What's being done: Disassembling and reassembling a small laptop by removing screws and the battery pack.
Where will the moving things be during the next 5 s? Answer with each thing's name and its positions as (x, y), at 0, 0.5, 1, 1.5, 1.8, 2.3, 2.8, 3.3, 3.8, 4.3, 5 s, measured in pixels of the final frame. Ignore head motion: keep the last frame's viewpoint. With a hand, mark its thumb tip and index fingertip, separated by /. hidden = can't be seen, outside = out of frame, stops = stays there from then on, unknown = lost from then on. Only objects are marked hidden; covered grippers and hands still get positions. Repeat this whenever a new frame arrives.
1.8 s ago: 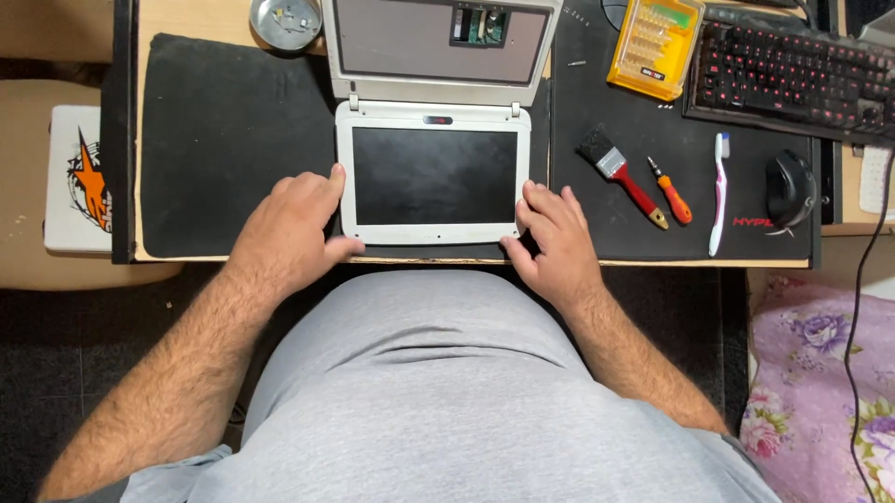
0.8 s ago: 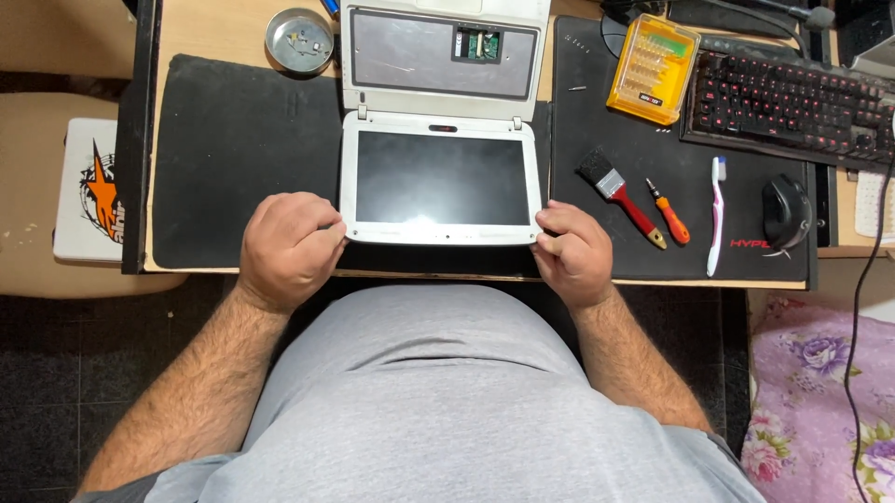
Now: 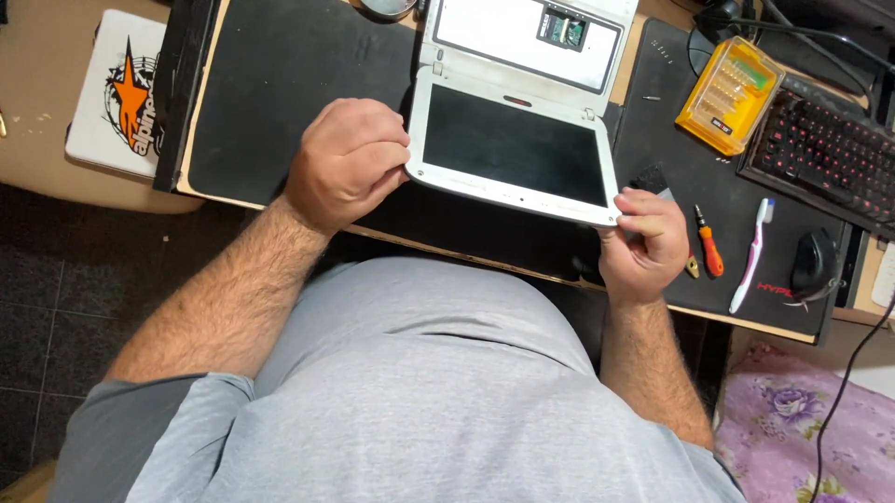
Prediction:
small white laptop: (516, 103) (514, 114) (504, 124) (500, 125) (483, 142) (466, 142) (506, 146) (508, 139) (506, 141) (505, 133) (515, 127)
orange and red screwdriver: (709, 245) (709, 245) (709, 245) (709, 245) (709, 245) (709, 245) (709, 245) (709, 245) (709, 245) (709, 245) (727, 227)
left hand: (416, 160)/(407, 158) (427, 210)/(404, 168) (418, 139)/(416, 102) (414, 136)/(417, 116) (403, 148)/(402, 124) (385, 126)/(381, 113) (418, 137)/(403, 140) (465, 147)/(421, 97) (456, 139)/(436, 100) (463, 77)/(460, 16) (444, 65)/outside
right hand: (594, 214)/(620, 225) (576, 232)/(599, 241) (567, 192)/(596, 157) (607, 150)/(600, 146) (599, 200)/(611, 177) (590, 220)/(606, 197) (592, 174)/(631, 172) (548, 163)/(612, 140) (574, 163)/(606, 128) (588, 138)/(612, 102) (729, 212)/(757, 188)

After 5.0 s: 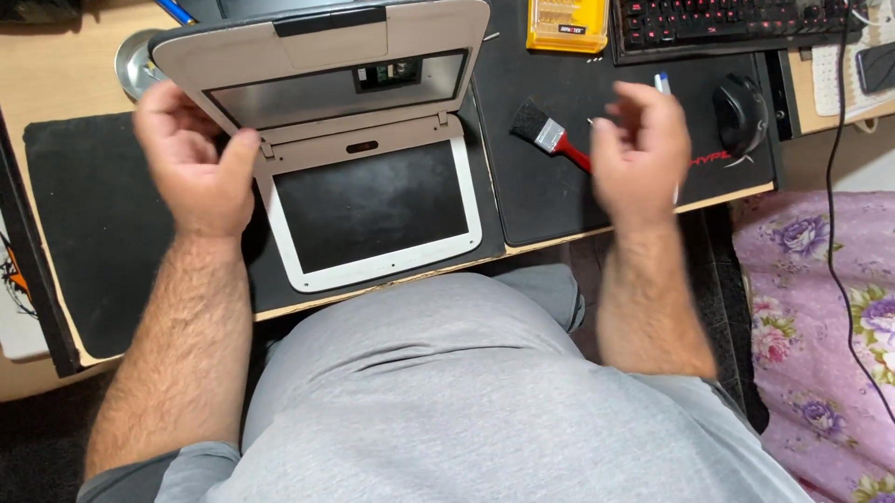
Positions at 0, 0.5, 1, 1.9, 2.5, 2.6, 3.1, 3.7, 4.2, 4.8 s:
orange and red screwdriver: (625, 127) (633, 108) (630, 90) (596, 139) (485, 172) (481, 172) (472, 177) (462, 192) (460, 197) (448, 196)
left hand: (246, 133)/(186, 82) (437, 219)/(428, 205) (426, 214)/(417, 205) (433, 194)/(433, 182) (416, 174)/(425, 149) (418, 170)/(425, 154) (412, 174)/(416, 174) (412, 181)/(412, 187) (416, 181)/(411, 185) (420, 189)/(416, 190)
right hand: (607, 121)/(618, 87) (631, 120)/(642, 107) (632, 94)/(640, 83) (609, 148)/(618, 129) (509, 176)/(515, 158) (505, 175)/(510, 157) (492, 182)/(498, 168) (476, 195)/(479, 187) (466, 201)/(470, 194) (465, 201)/(491, 185)

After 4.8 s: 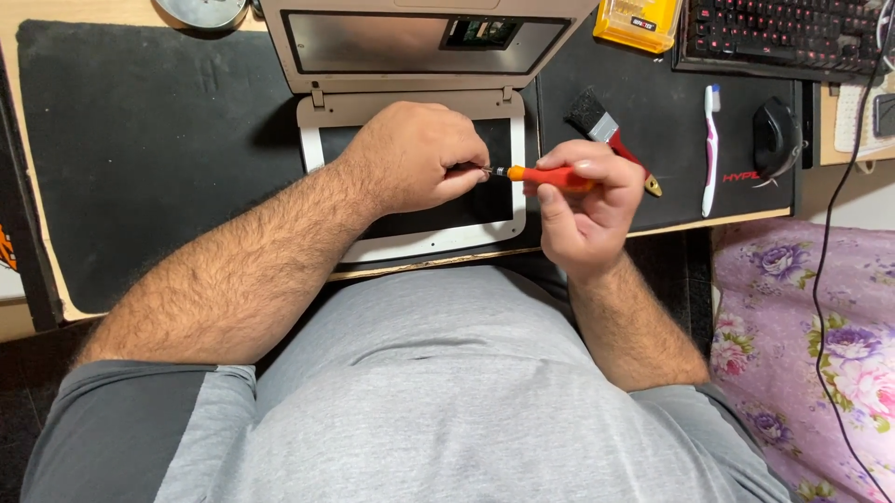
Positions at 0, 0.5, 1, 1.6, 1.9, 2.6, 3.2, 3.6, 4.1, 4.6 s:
orange and red screwdriver: (540, 176) (541, 88) (534, 89) (524, 84) (528, 89) (533, 82) (538, 86) (538, 85) (530, 94) (537, 89)
left hand: (486, 165)/(480, 166) (466, 187)/(457, 149) stops
right hand: (548, 184)/(582, 170) (548, 96)/(579, 72) (542, 95)/(566, 74) (535, 91)/(545, 64) (525, 88)/(549, 81) (527, 79)/(557, 79) (516, 88)/(549, 82) (531, 83)/(554, 80) (525, 95)/(542, 96) (515, 88)/(550, 85)

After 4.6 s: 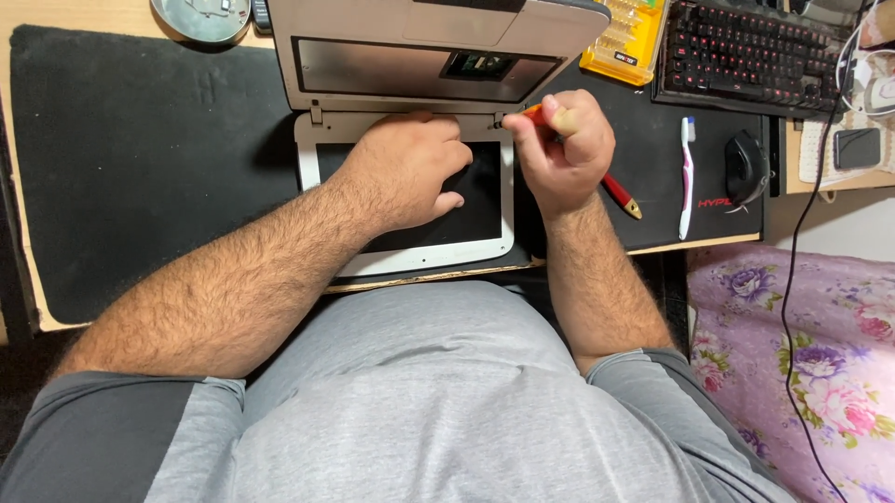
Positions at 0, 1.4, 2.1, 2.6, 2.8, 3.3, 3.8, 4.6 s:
orange and red screwdriver: (531, 115) (525, 117) (528, 112) (528, 118) (532, 121) (716, 105) (690, 103) (613, 152)
left hand: (461, 206)/(450, 170) (462, 206)/(454, 169) (461, 206)/(456, 167) (461, 206)/(457, 167) (459, 208)/(456, 169) (457, 209)/(452, 167) (455, 206)/(457, 164) (479, 199)/(487, 162)
right hand: (510, 113)/(544, 112) (517, 117)/(538, 114) (513, 118)/(548, 108) (501, 116)/(531, 109) (505, 116)/(537, 112) (728, 102)/(748, 98) (698, 100)/(710, 96) (647, 150)/(672, 144)

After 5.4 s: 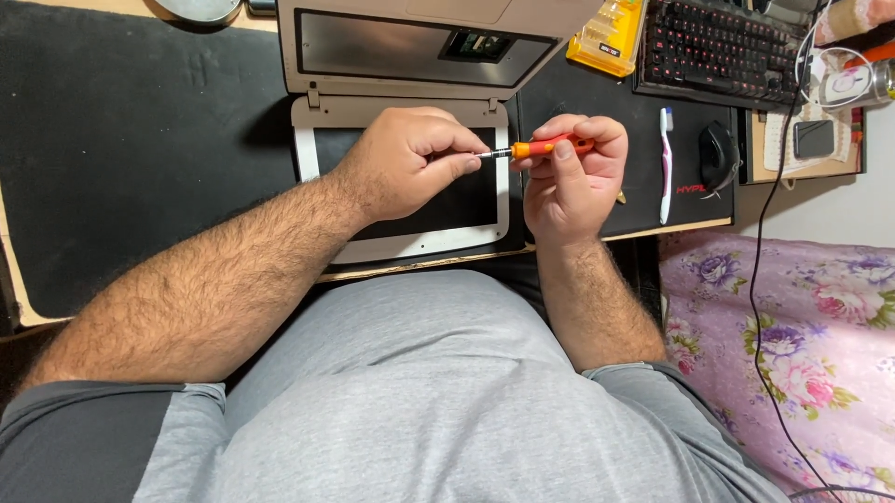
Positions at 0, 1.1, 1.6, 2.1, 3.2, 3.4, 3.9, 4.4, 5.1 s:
orange and red screwdriver: (537, 148) (534, 146) (536, 146) (538, 147) (537, 152) (536, 152) (537, 160) (588, 164) (548, 223)
left hand: (479, 154)/(488, 153) (474, 134)/(493, 124) (478, 136)/(497, 125) (478, 137)/(498, 124) (474, 147)/(493, 143) (473, 147)/(494, 144) (481, 159)/(495, 163) (479, 179)/(490, 151) (476, 189)/(485, 169)
right hand: (566, 142)/(587, 132) (559, 151)/(580, 151) (563, 151)/(584, 153) (565, 153)/(586, 155) (567, 154)/(589, 156) (565, 156)/(585, 159) (565, 159)/(584, 161) (602, 171)/(652, 155) (546, 229)/(563, 209)

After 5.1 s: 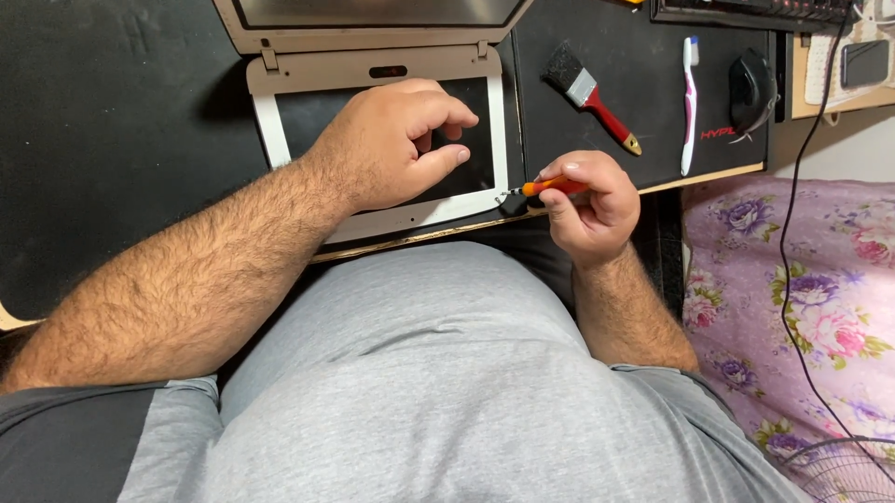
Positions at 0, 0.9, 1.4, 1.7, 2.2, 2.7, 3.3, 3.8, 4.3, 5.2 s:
orange and red screwdriver: (547, 186) (529, 196) (530, 201) (533, 195) (540, 199) (538, 207) (535, 208) (539, 212) (541, 205) (532, 208)
left hand: (464, 152)/(473, 129) (464, 159)/(471, 139) (482, 182)/(481, 156) (523, 213)/(518, 189) (534, 208)/(521, 204) (531, 212)/(518, 210) (528, 208)/(516, 209) (529, 214)/(515, 212) (524, 207)/(515, 202) (536, 220)/(516, 207)
right hand: (545, 193)/(563, 169) (554, 200)/(539, 172) (525, 206)/(532, 195) (524, 205)/(536, 189) (530, 203)/(541, 195) (537, 208)/(536, 198) (538, 214)/(538, 210) (540, 215)/(536, 204) (537, 214)/(541, 197) (525, 214)/(544, 210)

